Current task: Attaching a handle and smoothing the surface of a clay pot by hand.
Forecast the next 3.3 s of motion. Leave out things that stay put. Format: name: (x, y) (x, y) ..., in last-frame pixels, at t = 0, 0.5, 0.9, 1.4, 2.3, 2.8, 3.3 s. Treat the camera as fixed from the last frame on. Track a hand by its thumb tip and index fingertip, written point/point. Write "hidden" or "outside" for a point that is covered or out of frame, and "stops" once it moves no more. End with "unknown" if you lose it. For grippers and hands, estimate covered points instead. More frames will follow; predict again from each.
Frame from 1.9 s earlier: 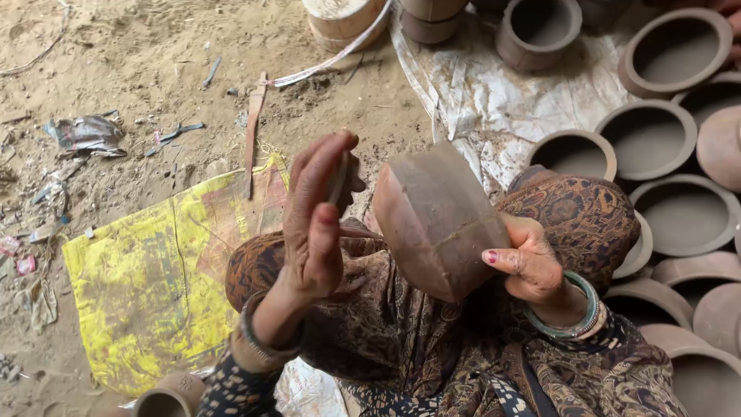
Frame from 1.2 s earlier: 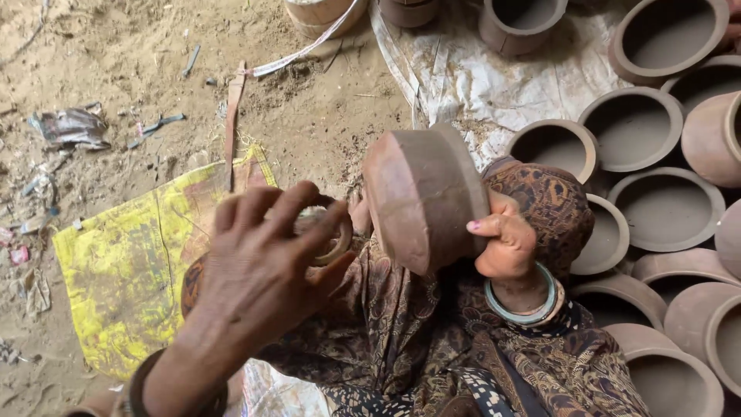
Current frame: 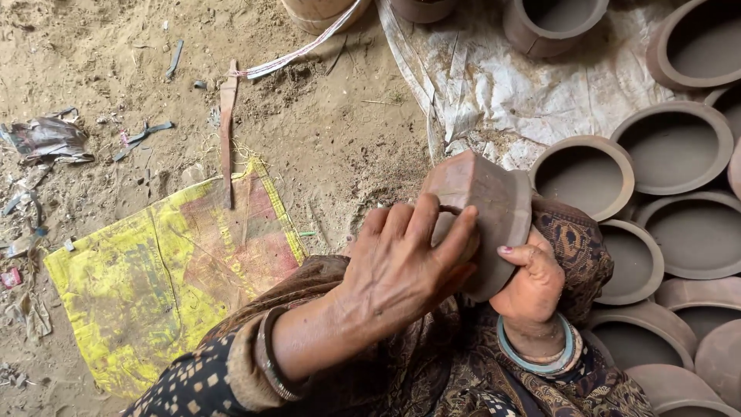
brown clay pot: (484, 218) (478, 218) (468, 212) (471, 206) (439, 209) (414, 208) (442, 222)
small ring-shaped smoothing tool: (449, 232) (441, 235) (421, 259) (432, 248) (333, 143) (339, 133) (401, 180)
left hand: (467, 272)/(470, 210) (460, 263)/(458, 197) (425, 298)/(422, 249) (431, 273)/(457, 230) (328, 151)/(324, 112) (332, 123)/(335, 123) (417, 182)/(399, 147)
right hand: (513, 250)/(490, 202) (510, 244)/(484, 194) (511, 226)/(490, 190) (514, 214)/(490, 181) (490, 243)/(487, 221) (461, 248)/(444, 233) (490, 217)/(465, 191)

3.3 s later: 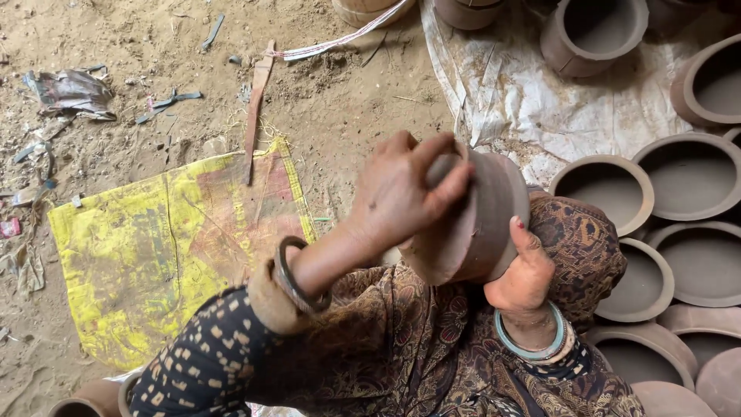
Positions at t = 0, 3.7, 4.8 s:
brown clay pot: (472, 220) (649, 132) (606, 135)
brown clay pot: (593, 32) (593, 32) (510, 125)
right hand: (522, 218)/(497, 193) (619, 136)/(618, 137) (504, 168)/(497, 160)

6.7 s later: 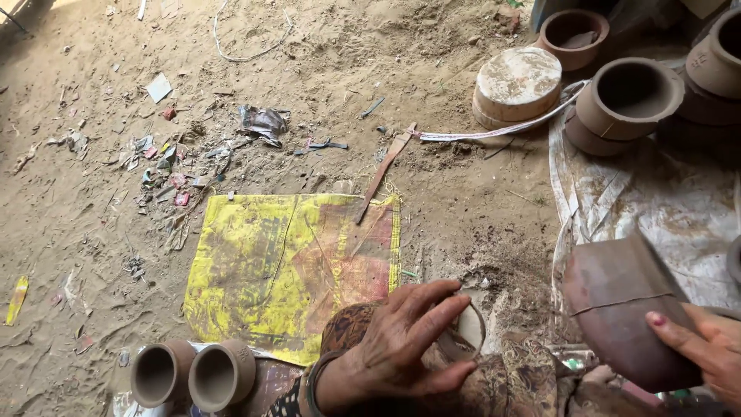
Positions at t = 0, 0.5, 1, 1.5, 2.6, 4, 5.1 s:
brown clay pot: (634, 310) (586, 366) (594, 365) (585, 345) (586, 366) (590, 381) (544, 402)
small ring-shaped smoothing tool: (459, 330) (522, 314) (588, 377) (600, 397) (569, 387) (567, 380) (601, 383)
left hand: (470, 365)/(461, 291) (547, 356)/(563, 277) outside/(626, 353) outside/(642, 384) outside/(598, 381) (542, 415)/(611, 385) (576, 403)/(639, 378)
right hand: (660, 320)/(645, 317) outside outside/(578, 403) outside/(565, 406) outside/(573, 403) outside outside/(533, 393)

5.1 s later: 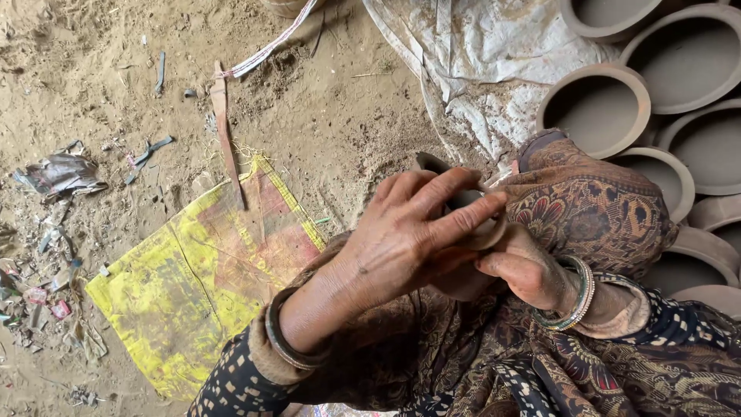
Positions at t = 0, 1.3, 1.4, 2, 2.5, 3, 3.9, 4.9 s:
brown clay pot: (461, 257) (408, 209) (400, 220) (474, 204) (485, 195) (497, 189) (496, 200) (491, 213)
small ring-shaped smoothing tool: (477, 220) (378, 122) (374, 118) (429, 183) (453, 225) (481, 210) (433, 227) (461, 218)
left hand: (472, 251)/(499, 193) (346, 115)/(380, 120) (340, 111)/(375, 114) (443, 206)/(431, 137) (462, 261)/(473, 202) (483, 243)/(493, 183) (439, 261)/(450, 203) (451, 251)/(481, 195)
right hand: (484, 264)/(453, 251) (459, 288)/(455, 236) (448, 304)/(449, 250) (519, 177)/(482, 167) (530, 170)/(493, 160) (541, 168)/(498, 157) (605, 160)/(501, 163) (574, 179)/(485, 186)

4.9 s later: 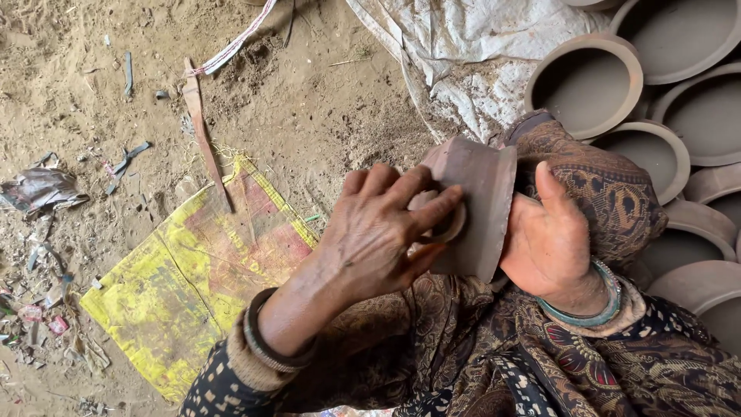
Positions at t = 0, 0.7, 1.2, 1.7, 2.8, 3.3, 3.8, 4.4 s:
brown clay pot: (470, 206) (476, 199) (493, 193) (500, 189) (415, 221) (412, 210) (398, 195) (406, 192)
small ring-shaped smoothing tool: (438, 217) (398, 214) (420, 245) (432, 238) (341, 151) (419, 291) (441, 266) (425, 250)
left hand: (430, 252)/(455, 192) (411, 244)/(428, 199) (423, 262)/(449, 237) (434, 247)/(450, 226) (319, 136)/(331, 128) (440, 326)/(425, 254) (466, 294)/(453, 227) (445, 285)/(438, 214)
right hand: (552, 165)/(463, 178) (566, 157)/(474, 168) (603, 147)/(497, 146) (621, 149)/(504, 143) (481, 234)/(449, 218) (472, 286)/(446, 275) (472, 275)/(450, 269) (462, 257)/(435, 247)

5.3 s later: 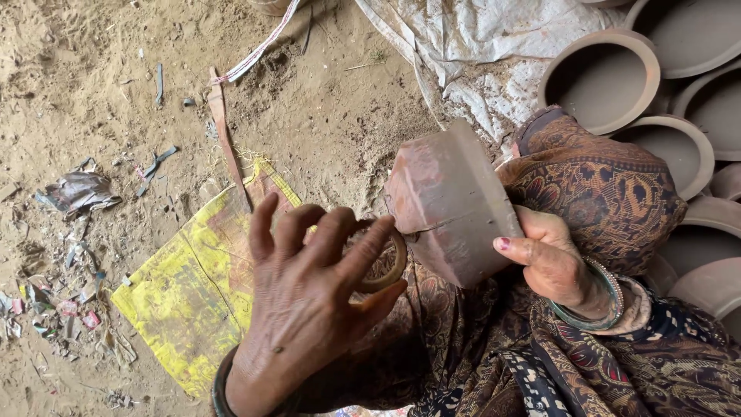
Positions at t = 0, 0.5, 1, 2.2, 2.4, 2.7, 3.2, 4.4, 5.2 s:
brown clay pot: (452, 204) (452, 207) (469, 197) (476, 191) (479, 180) (454, 269) (444, 229) (495, 163) (510, 157)
small ring-shaped smoothing tool: (375, 255) (411, 243) (426, 233) (388, 232) (388, 213) (452, 224) (403, 197) (482, 209) (439, 217)
left hand: (403, 294)/(394, 224) (424, 274)/(421, 208) (438, 273)/(446, 204) (414, 265)/(402, 215) (416, 257)/(387, 178) (463, 266)/(465, 191) (425, 243)/(402, 157) (491, 236)/(507, 189) (451, 244)/(457, 189)
right hand: (503, 244)/(470, 218) (501, 243)/(472, 218) (523, 236)/(486, 210) (523, 224)/(510, 200) (523, 216)/(503, 187) (478, 247)/(452, 234) (486, 268)/(468, 262) (547, 168)/(510, 142) (592, 145)/(551, 119)

